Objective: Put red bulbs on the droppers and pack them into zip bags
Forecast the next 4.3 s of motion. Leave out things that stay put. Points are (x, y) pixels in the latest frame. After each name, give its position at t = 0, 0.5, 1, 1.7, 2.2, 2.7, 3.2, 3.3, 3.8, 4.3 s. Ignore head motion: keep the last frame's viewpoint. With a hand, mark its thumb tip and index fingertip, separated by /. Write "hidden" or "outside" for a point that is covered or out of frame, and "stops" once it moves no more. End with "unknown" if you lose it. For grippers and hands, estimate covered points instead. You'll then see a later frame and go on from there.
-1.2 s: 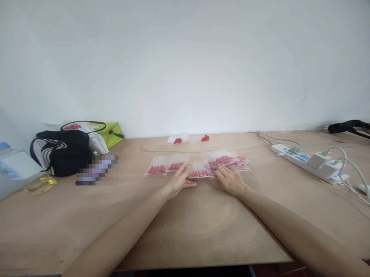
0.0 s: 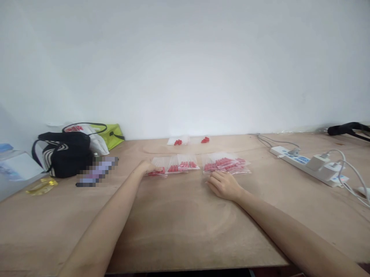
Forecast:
zip bag of red-bulb droppers: hidden (155, 158) (193, 157) (188, 166) (191, 167) stops
right hand: (208, 183)/(212, 185) (209, 182)/(213, 184) (211, 182)/(214, 184) (201, 173)/(199, 173) (203, 173)/(205, 177) (205, 173)/(204, 176) (204, 175)/(205, 177) (201, 175)/(202, 177) (189, 177)/(190, 179) (201, 176)/(200, 177)

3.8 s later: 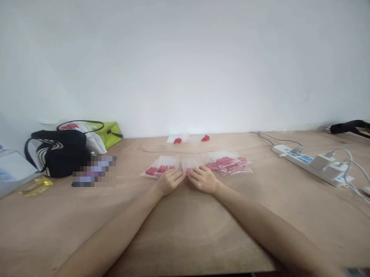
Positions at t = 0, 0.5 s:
right hand: (189, 177)/(190, 178) (201, 176)/(201, 176)

